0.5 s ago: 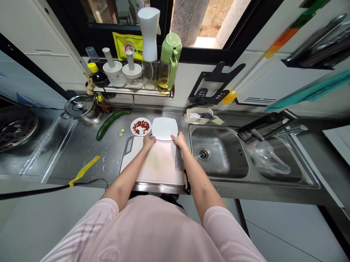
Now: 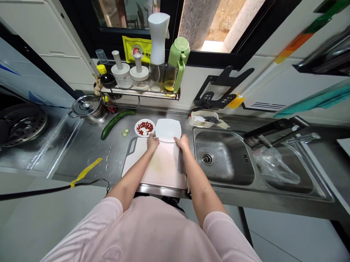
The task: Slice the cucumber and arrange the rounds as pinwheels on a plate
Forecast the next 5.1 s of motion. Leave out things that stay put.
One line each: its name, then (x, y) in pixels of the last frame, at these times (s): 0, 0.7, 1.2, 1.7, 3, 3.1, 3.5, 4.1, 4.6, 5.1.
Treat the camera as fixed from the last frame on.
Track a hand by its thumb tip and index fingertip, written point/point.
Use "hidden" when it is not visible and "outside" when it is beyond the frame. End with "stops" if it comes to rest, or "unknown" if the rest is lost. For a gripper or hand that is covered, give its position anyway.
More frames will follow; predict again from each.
long green cucumber: (114, 121) (114, 121) (114, 121) (116, 119) (124, 129) (127, 132) (135, 148) (134, 154) (135, 154) (129, 160)
black-handled kitchen knife: (183, 168) (183, 168) (183, 168) (183, 168) (183, 168) (183, 168) (185, 168) (184, 169) (183, 169) (169, 165)
left hand: (158, 138)/(156, 135) (152, 134)/(150, 133) (120, 123)/(119, 122) (114, 130)/(108, 124) (116, 147)/(111, 141) (118, 151)/(113, 144) (123, 164)/(120, 157) (120, 170)/(118, 162) (123, 170)/(118, 162) (147, 156)/(149, 150)
right hand: (175, 138)/(180, 136) (180, 138)/(184, 137) (190, 157)/(190, 156) (190, 168)/(191, 165) (189, 172)/(190, 169) (189, 172)/(190, 170) (186, 173)/(190, 170) (185, 175)/(189, 168) (182, 175)/(185, 172) (169, 169)/(167, 169)

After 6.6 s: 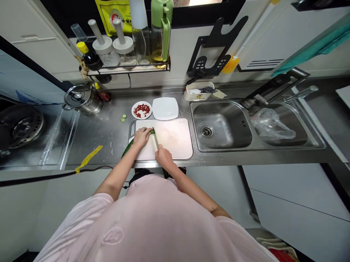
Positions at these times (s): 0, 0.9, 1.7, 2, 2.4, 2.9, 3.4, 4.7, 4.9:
black-handled kitchen knife: (157, 143) (156, 143) (156, 141) (155, 140) (155, 140) (156, 142) (157, 145) (173, 149) (174, 147)
left hand: (150, 133)/(152, 129) (150, 133)/(152, 130) (150, 133)/(152, 129) (150, 133)/(152, 129) (150, 133)/(151, 129) (150, 133)/(152, 129) (150, 133)/(151, 129) (157, 131)/(158, 127) (154, 127)/(154, 121)
right hand: (159, 151)/(158, 150) (158, 149)/(157, 149) (157, 146)/(157, 145) (156, 144)/(156, 143) (157, 146)/(156, 144) (158, 148)/(157, 147) (159, 152)/(158, 151) (175, 153)/(173, 153) (175, 151)/(173, 152)

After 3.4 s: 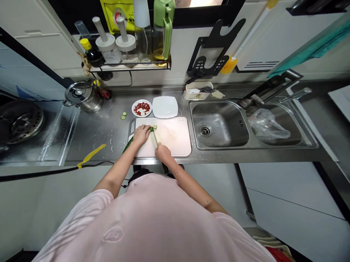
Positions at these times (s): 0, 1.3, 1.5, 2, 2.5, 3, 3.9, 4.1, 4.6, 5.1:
black-handled kitchen knife: (156, 143) (173, 146) (173, 145) (173, 145) (175, 145) (172, 144) (159, 139) stops
cucumber end piece: (155, 127) (155, 124) (153, 123) (118, 114) (120, 113) (122, 115) stops
left hand: (150, 131)/(151, 127) (157, 129)/(158, 125) (154, 125)/(154, 119) (123, 118)/(119, 113) (125, 118)/(120, 111) (123, 117)/(117, 113) (151, 130)/(152, 128) stops
right hand: (158, 149)/(158, 148) (174, 150)/(172, 150) (175, 149)/(172, 149) (175, 148)/(173, 148) (177, 148)/(174, 149) (174, 148)/(172, 148) (160, 143)/(159, 142) stops

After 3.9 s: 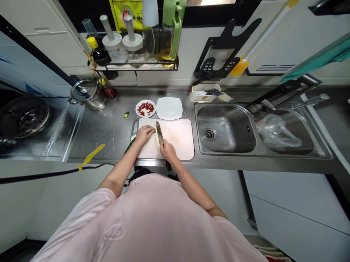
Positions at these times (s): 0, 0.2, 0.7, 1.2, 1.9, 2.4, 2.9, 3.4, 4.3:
black-handled kitchen knife: (161, 140) (160, 140) (159, 139) (159, 140) (159, 140) (157, 138) (157, 137) stops
right hand: (163, 145)/(162, 144) (162, 144)/(161, 143) (161, 144)/(160, 143) (161, 145)/(160, 144) (160, 147)/(159, 146) (159, 144)/(158, 143) (158, 141)/(157, 141) (158, 143)/(157, 142) (157, 140)/(156, 139)

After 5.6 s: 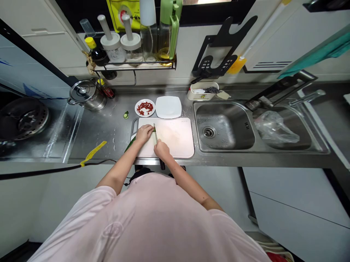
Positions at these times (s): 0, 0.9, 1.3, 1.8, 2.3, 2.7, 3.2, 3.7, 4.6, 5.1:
long green cucumber: (133, 141) (133, 141) (132, 142) (132, 144) (133, 144) (132, 145) (138, 137) stops
black-handled kitchen knife: (156, 138) (156, 138) (156, 135) (157, 139) (159, 144) (170, 140) (172, 142) (172, 141) (176, 140) (176, 140)
thin cucumber round: hidden hidden hidden hidden hidden (164, 132) (160, 133) (155, 126) (142, 121) (142, 121)
left hand: (153, 130)/(155, 129) (153, 130)/(155, 129) (153, 130)/(155, 129) (153, 130)/(155, 129) (153, 130)/(155, 128) (151, 127)/(152, 124) (161, 134)/(161, 131) (156, 126)/(154, 125) (140, 121)/(140, 119) (140, 121)/(141, 120)
right hand: (158, 145)/(157, 144) (157, 144)/(157, 143) (157, 141)/(157, 139) (158, 144)/(158, 143) (162, 150)/(161, 149) (175, 146)/(172, 142) (176, 143)/(173, 136) (179, 143)/(176, 137) (181, 145)/(179, 137) (181, 145)/(179, 137)

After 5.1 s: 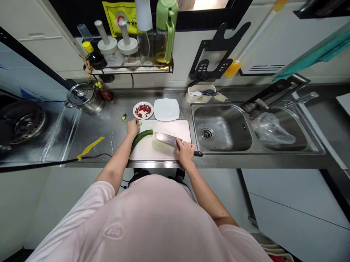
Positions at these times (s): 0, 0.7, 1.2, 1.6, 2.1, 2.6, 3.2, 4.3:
long green cucumber: (137, 138) (137, 138) (131, 147) (131, 146) stops
black-handled kitchen knife: (174, 142) (174, 136) (166, 136) (162, 138) (157, 138) (157, 141) (156, 141) (154, 137)
left hand: (138, 123)/(139, 122) (143, 126)/(144, 124) (151, 133)/(152, 132) stops
right hand: (179, 147)/(177, 139) (176, 142)/(173, 140) (167, 140)/(165, 142) (163, 141)/(161, 143) (158, 142)/(157, 143) (158, 146)/(158, 147) (158, 146)/(157, 147) (155, 140)/(154, 140)

